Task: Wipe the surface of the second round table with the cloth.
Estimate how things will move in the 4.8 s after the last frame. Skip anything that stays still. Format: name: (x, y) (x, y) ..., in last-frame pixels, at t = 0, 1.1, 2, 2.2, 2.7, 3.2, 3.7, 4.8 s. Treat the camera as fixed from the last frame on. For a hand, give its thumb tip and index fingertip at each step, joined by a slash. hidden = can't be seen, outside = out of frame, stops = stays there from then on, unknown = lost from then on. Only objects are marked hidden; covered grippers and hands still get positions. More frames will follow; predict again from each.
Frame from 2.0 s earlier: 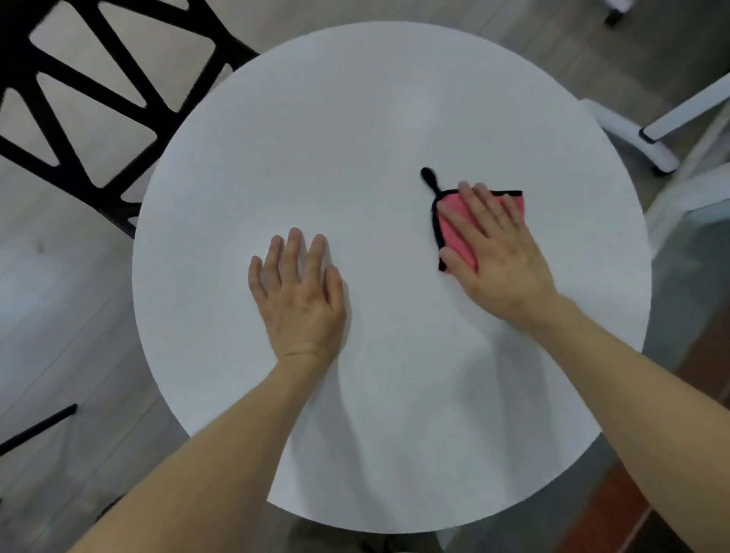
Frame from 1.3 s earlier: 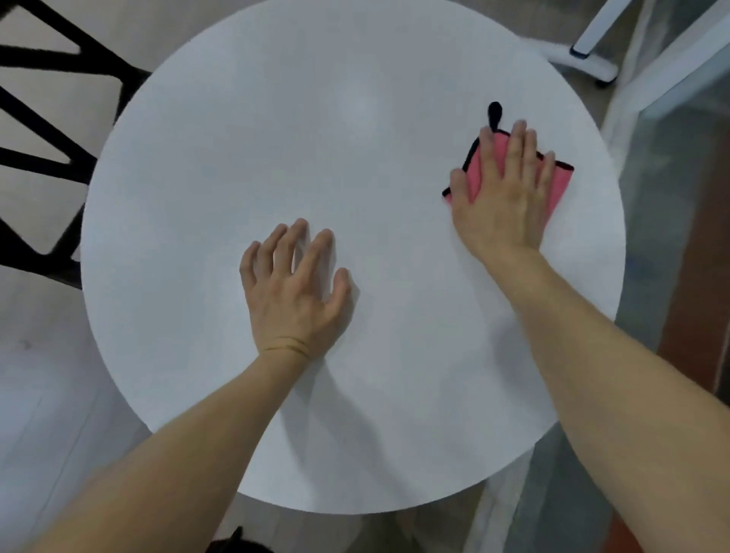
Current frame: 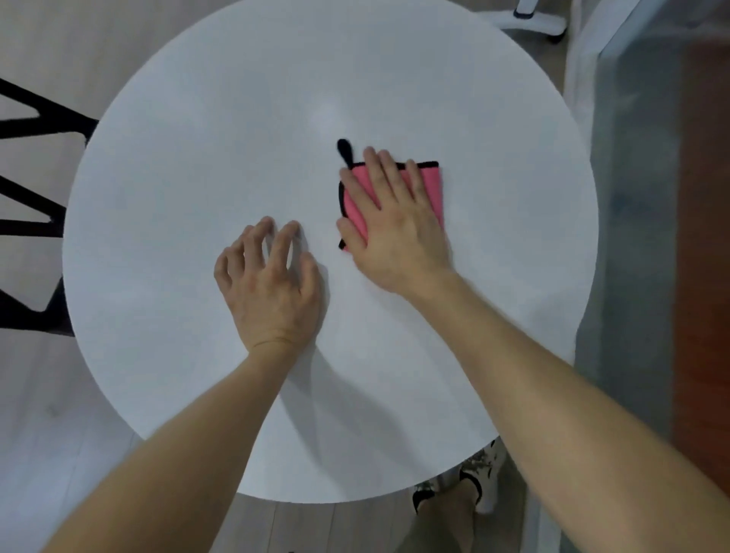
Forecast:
pink cloth with black trim: (391, 204) (293, 148) (278, 31) (275, 34) (525, 164) (504, 148) (551, 202) (318, 283)
left hand: (300, 254)/(289, 228) (221, 211)/(219, 183) (226, 195)/(214, 164) (226, 195)/(212, 163) (364, 271)/(355, 246) (373, 289)/(364, 255) (378, 289)/(371, 255) (176, 335)/(133, 266)
right hand: (343, 213)/(355, 162) (249, 169)/(248, 123) (235, 36)/outside (236, 43)/(237, 6) (479, 167)/(492, 117) (459, 157)/(461, 111) (500, 204)/(511, 152) (276, 300)/(277, 250)

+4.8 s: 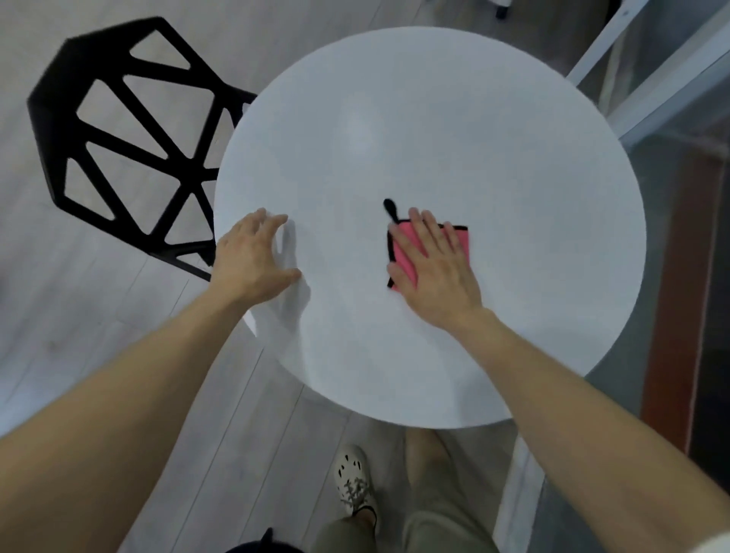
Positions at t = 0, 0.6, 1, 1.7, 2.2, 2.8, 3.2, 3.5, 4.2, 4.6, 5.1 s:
pink cloth with black trim: (429, 255) (364, 104) (355, 212) (311, 248) (375, 336) (318, 285) (255, 261) (281, 342) (290, 314) (291, 300) (248, 385)
left hand: (306, 272)/(282, 209) (310, 270)/(279, 184) (312, 270)/(284, 190) (241, 259)/(276, 198) (243, 264)/(279, 203) (203, 196)/(207, 189) (201, 165)/(202, 167) (221, 230)/(265, 218) (225, 250)/(288, 246) (227, 248)/(291, 245) (225, 256)/(294, 247)
right hand: (392, 262)/(398, 223) (331, 106)/(337, 76) (320, 218)/(326, 180) (273, 233)/(309, 203) (349, 310)/(390, 290) (309, 246)/(354, 262) (235, 231)/(276, 223) (274, 297)/(327, 319) (254, 325)/(278, 323) (291, 306)/(317, 333) (244, 373)/(249, 404)

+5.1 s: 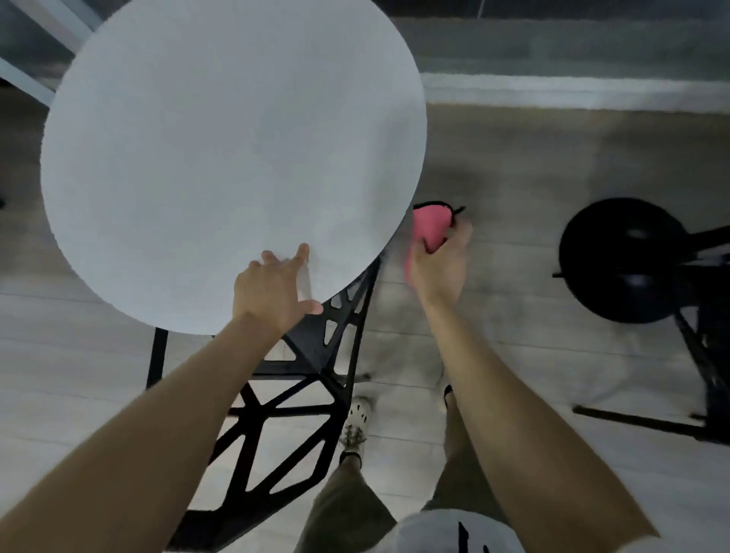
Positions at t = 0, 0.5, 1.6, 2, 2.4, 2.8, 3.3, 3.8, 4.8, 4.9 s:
pink cloth with black trim: (431, 234) (388, 230) (410, 185) (394, 225) (349, 287) (401, 210) (419, 146) (408, 75) (356, 7) (367, 17)
left hand: (326, 303)/(301, 239) (290, 311)/(349, 235) (288, 310)/(349, 235) (290, 310)/(350, 234) (289, 308)/(349, 233) (307, 295)/(347, 232) (375, 109)/(365, 83) (370, 114)/(360, 88) (369, 118)/(360, 86) (369, 122)/(358, 94)
right hand: (422, 240)/(446, 229) (385, 230)/(412, 211) (411, 198)/(439, 174) (392, 228)/(420, 216) (344, 289)/(372, 267) (396, 215)/(421, 196) (422, 146)/(436, 124) (417, 75)/(420, 56) outside (375, 14)/outside

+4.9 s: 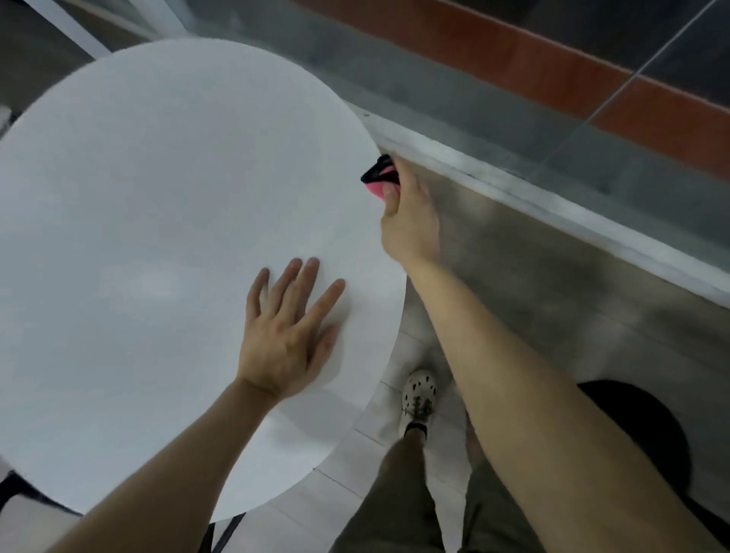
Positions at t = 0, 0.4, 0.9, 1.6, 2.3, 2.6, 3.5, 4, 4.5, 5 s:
pink cloth with black trim: (383, 180) (342, 127) (270, 69) (240, 63) (236, 64) (117, 83) (61, 96) (31, 118) (18, 138) outside
left hand: (330, 317)/(331, 277) (290, 115)/(272, 85) (277, 118)/(251, 84) (269, 128)/(226, 102) (120, 128)/(103, 134) (65, 128)/(42, 142) (70, 136)/(30, 166) (79, 149)/(36, 170) outside (3, 263)/outside
right hand: (392, 185)/(395, 154) (353, 134)/(343, 91) (282, 70)/(255, 39) (256, 66)/(219, 41) (251, 72)/(213, 44) (139, 78)/(86, 69) (66, 89)/(30, 99) (41, 114)/(2, 127) (27, 128)/outside outside

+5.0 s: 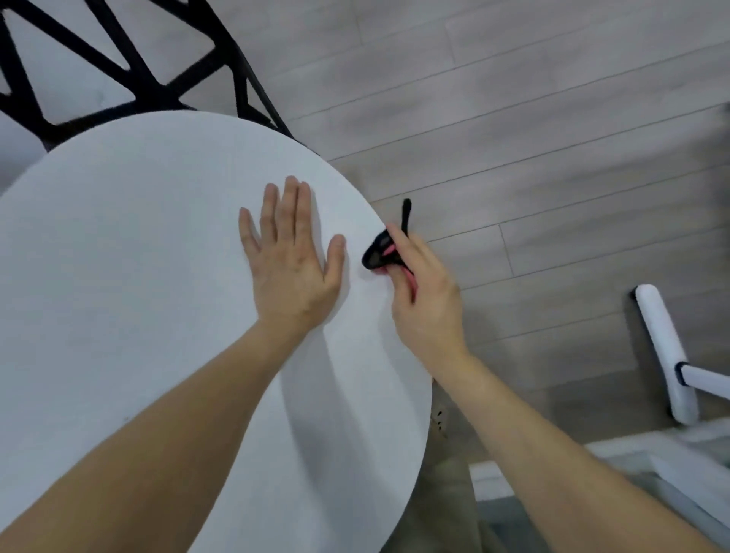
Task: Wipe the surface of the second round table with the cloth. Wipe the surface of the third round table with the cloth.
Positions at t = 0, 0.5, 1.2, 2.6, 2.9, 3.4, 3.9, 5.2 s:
pink cloth with black trim: (387, 254) (324, 172) (297, 158) (32, 196) (104, 128) (4, 213) outside outside
left hand: (330, 233)/(293, 185) (331, 238)/(294, 191) (241, 191)/(228, 175) (163, 171)/(111, 176) (148, 155)/(69, 205) (133, 145)/(44, 242) (132, 146)/(52, 245) outside
right hand: (397, 263)/(386, 216) (338, 183)/(312, 128) (312, 161)/(276, 130) (45, 186)/(13, 204) (115, 123)/(77, 137) (12, 203)/outside outside outside

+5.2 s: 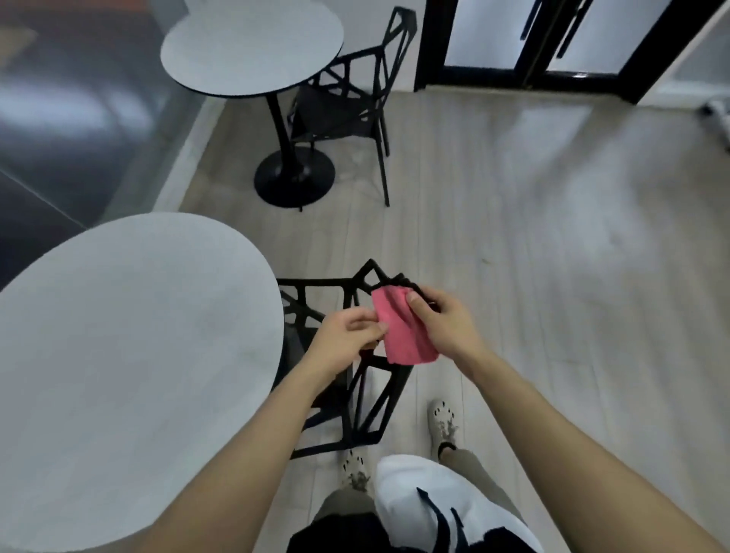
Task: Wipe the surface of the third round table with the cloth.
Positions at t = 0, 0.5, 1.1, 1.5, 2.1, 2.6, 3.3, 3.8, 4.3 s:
pink cloth with black trim: (405, 324) (494, 273) (444, 179) (382, 93) (212, 66) (182, 21) (252, 31) (253, 70) (218, 71)
left hand: (386, 327)/(388, 319) (488, 259)/(487, 260) (430, 173)/(444, 168) (372, 98)/(379, 86) (199, 65)/(208, 62) (171, 20)/(177, 10) (220, 25)/(234, 25) (216, 40)/(250, 33) (213, 38)/(246, 34)
right hand: (409, 290)/(399, 289) (546, 301)/(539, 286) (527, 162)/(523, 162) (436, 76)/(433, 79) (249, 52)/(247, 56) (200, 30)/(207, 2) (244, 41)/(245, 38) (248, 61)/(266, 68) (220, 65)/(235, 68)

